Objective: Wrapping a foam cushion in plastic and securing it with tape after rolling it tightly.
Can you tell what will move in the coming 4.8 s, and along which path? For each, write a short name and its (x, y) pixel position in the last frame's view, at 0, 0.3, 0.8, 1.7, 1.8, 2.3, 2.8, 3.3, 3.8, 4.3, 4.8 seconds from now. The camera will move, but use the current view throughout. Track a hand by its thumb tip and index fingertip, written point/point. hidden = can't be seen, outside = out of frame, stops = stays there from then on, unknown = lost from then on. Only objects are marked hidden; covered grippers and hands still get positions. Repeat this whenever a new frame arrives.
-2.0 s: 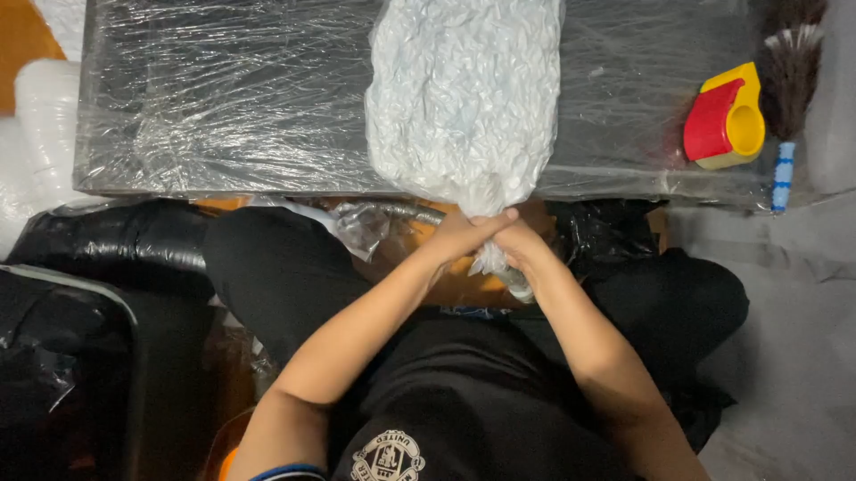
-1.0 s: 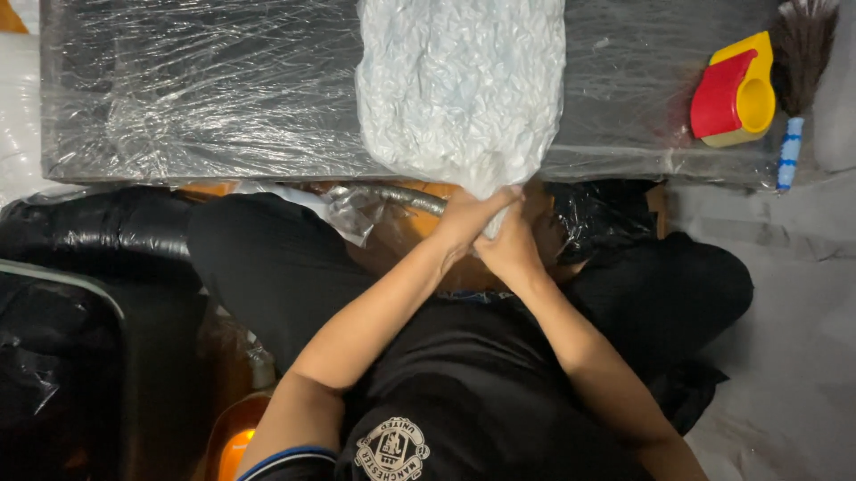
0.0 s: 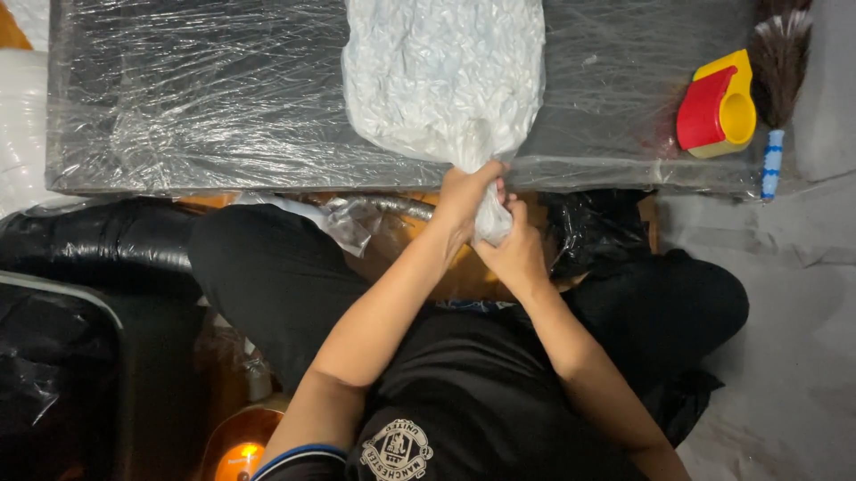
white foam cushion in plastic bag: (444, 67) (442, 65) (442, 67) (447, 69) (448, 68) (447, 66) (444, 66) (432, 58) (420, 47) (430, 46) (427, 48)
vacuum hose with white nozzle: (495, 234) (495, 235) (495, 234) (499, 226) (501, 224) (501, 221) (500, 224) (492, 229) (448, 241) (466, 219) (504, 227)
left hand: (507, 171)/(501, 175) (509, 168)/(500, 173) (507, 159)/(497, 166) (510, 133)/(504, 140) (512, 130)/(509, 137) (505, 121)/(509, 131) (503, 121)/(503, 129) (490, 100)/(470, 119) (471, 129)/(449, 130) (478, 127)/(461, 144) (475, 134)/(461, 150)
right hand: (474, 239)/(503, 208) (471, 241)/(502, 207) (474, 238)/(507, 205) (481, 232)/(513, 209) (479, 228)/(520, 198) (485, 233)/(530, 189) (483, 241)/(527, 199) (487, 259)/(508, 246) (463, 277)/(467, 257) (461, 240)/(478, 205) (473, 147)/(469, 149)

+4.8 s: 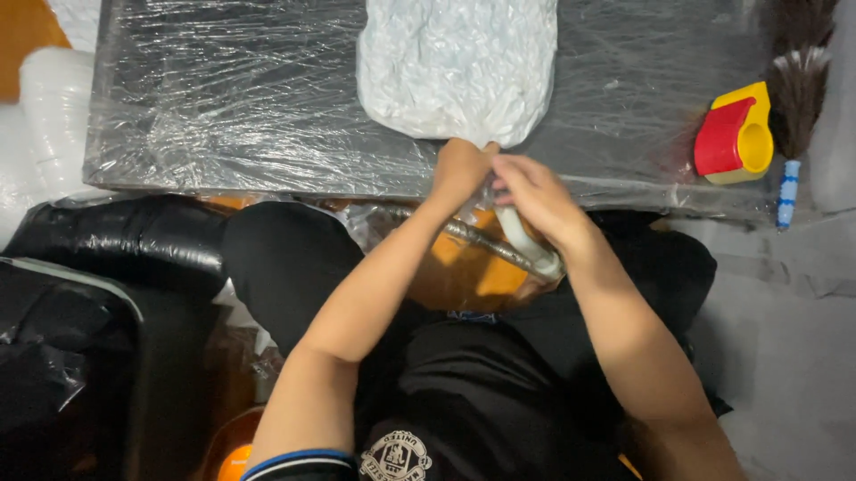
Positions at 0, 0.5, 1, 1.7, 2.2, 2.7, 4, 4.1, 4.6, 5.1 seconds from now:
white foam cushion in plastic bag: (457, 64) (453, 60) (458, 71) (439, 104) hidden hidden (457, 66) (456, 60) (465, 42) (534, 1)
left hand: (499, 148)/(484, 163) (492, 172)/(478, 169) (504, 241)/(473, 200) (246, 423)/(254, 425) outside outside (278, 246)/(278, 257) (371, 106)/(328, 101) (418, 17)/(396, 34) unknown
right hand: (499, 160)/(493, 162) (446, 149)/(471, 161) (474, 150)/(470, 165) (497, 136)/(511, 150) unknown

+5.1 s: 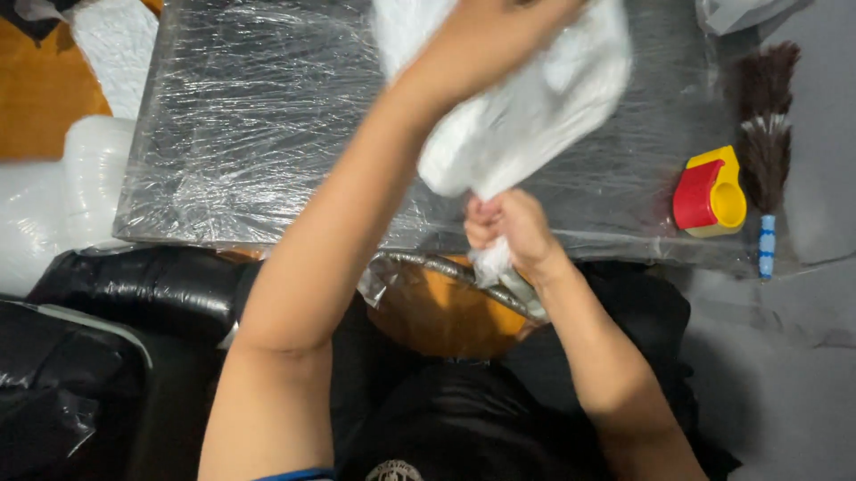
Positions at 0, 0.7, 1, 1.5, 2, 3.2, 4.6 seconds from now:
white foam cushion in plastic bag: (522, 87) (476, 100) (505, 69) (485, 141) (489, 141) (492, 165) (489, 168)
right hand: (486, 219)/(487, 217) (494, 210)/(498, 222) (487, 186)/(493, 206) (507, 248)/(504, 255) (498, 254)/(514, 250) (516, 277)/(518, 257) (534, 303)/(549, 283)

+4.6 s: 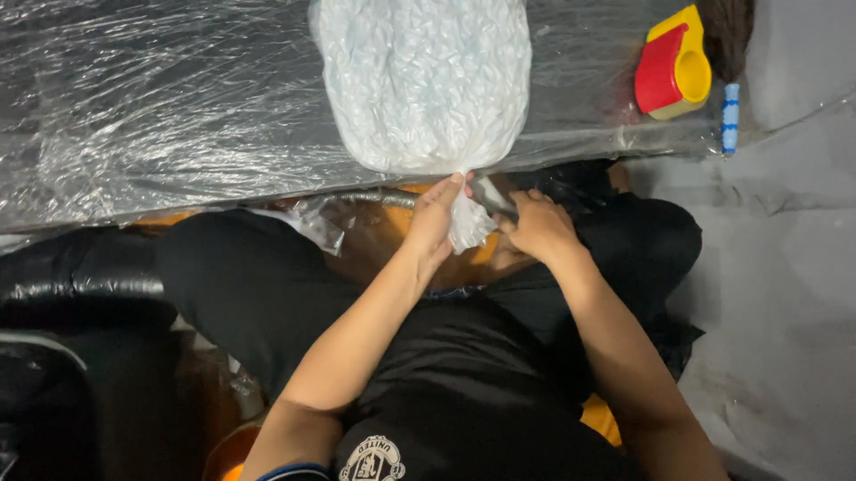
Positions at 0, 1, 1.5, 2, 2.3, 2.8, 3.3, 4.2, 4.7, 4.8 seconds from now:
white foam cushion in plastic bag: (424, 73) (410, 40) (411, 49) (411, 46) (414, 46) (420, 54) (413, 47) (418, 80) stops
red and yellow tape dispenser: (673, 67) (673, 58) (665, 61) (665, 61) (665, 61) (665, 61) (672, 52) (542, 203) (478, 192) (477, 194)
left hand: (463, 174)/(472, 174) (435, 161)/(448, 160) (436, 162)/(449, 161) (449, 162)/(456, 160) (447, 173)/(449, 170) (455, 176)/(450, 171) (446, 175)/(453, 177) (443, 176)/(447, 175) stops
right hand: (498, 221)/(512, 197) (641, 83)/(687, 77) (456, 175)/(458, 185) (443, 196)/(455, 191) (458, 199)/(459, 184) (451, 233)/(449, 192) (636, 69)/(676, 68) (589, 205)/(571, 184) (515, 186)/(507, 178) (512, 187)/(507, 179)

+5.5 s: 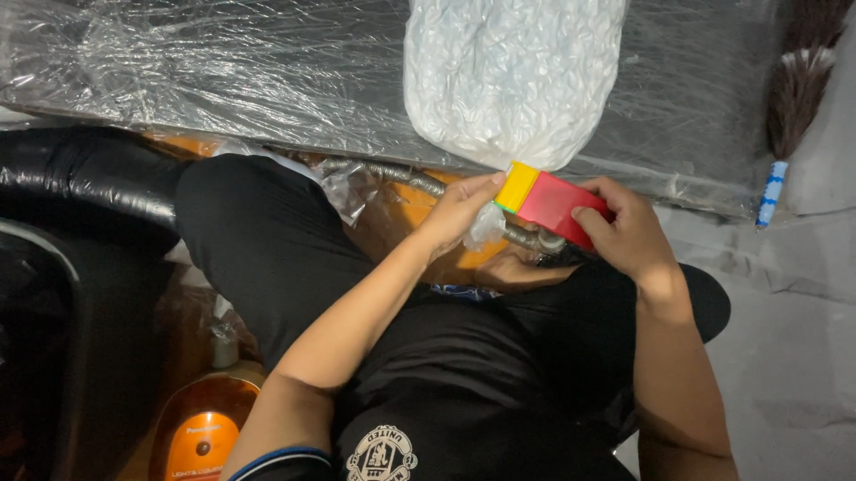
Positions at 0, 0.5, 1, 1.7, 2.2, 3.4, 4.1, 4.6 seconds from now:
white foam cushion in plastic bag: (512, 73) (512, 73) (510, 76) (510, 79) (506, 82) (492, 86) (493, 88) (477, 88)
red and yellow tape dispenser: (552, 207) (554, 208) (553, 208) (555, 211) (548, 218) (553, 246) (547, 246) (540, 264)
left hand: (499, 176)/(507, 174) (499, 178)/(507, 174) (498, 175)/(511, 177) (503, 181)/(505, 189) (499, 180)/(498, 190) (473, 171)/(475, 184) (481, 184)/(476, 190) (446, 165)/(454, 167)
right hand: (576, 208)/(570, 195) (576, 210)/(570, 196) (584, 208)/(573, 197) (581, 213)/(573, 199) (565, 226)/(568, 211) (562, 256)/(569, 242) (555, 259)/(562, 248) (547, 274)/(548, 265)

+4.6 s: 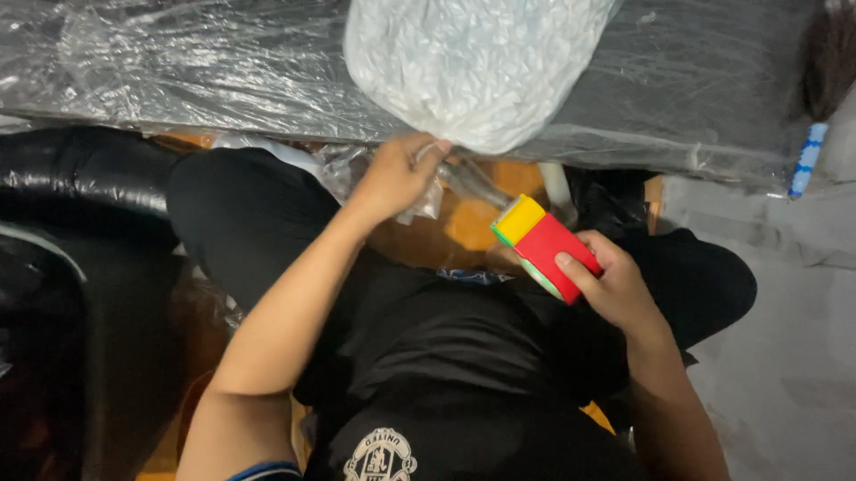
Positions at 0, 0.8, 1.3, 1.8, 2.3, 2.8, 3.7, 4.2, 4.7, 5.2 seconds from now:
white foam cushion in plastic bag: (472, 61) (470, 71) (475, 69) (482, 47) (481, 52) (478, 61) (480, 60) (480, 51) (496, 36) (488, 41)
red and yellow tape dispenser: (546, 249) (508, 232) (483, 209) (616, 231) (742, 52) (738, 63) stops
left hand: (443, 147)/(452, 149) (459, 154)/(463, 162) (459, 168)/(456, 167) (463, 158)/(457, 165) (461, 156)/(463, 155) (464, 158)/(459, 164) (441, 186)/(426, 183) (420, 200)/(416, 202) stops
right hand: (554, 257)/(556, 248) (508, 237)/(527, 235) (474, 210)/(495, 211) (620, 239)/(643, 231) (717, 63)/(763, 56) (484, 201)/(492, 175) (439, 195)/(441, 163) (397, 201)/(384, 172) (361, 201)/(335, 178) (429, 240)/(430, 218)

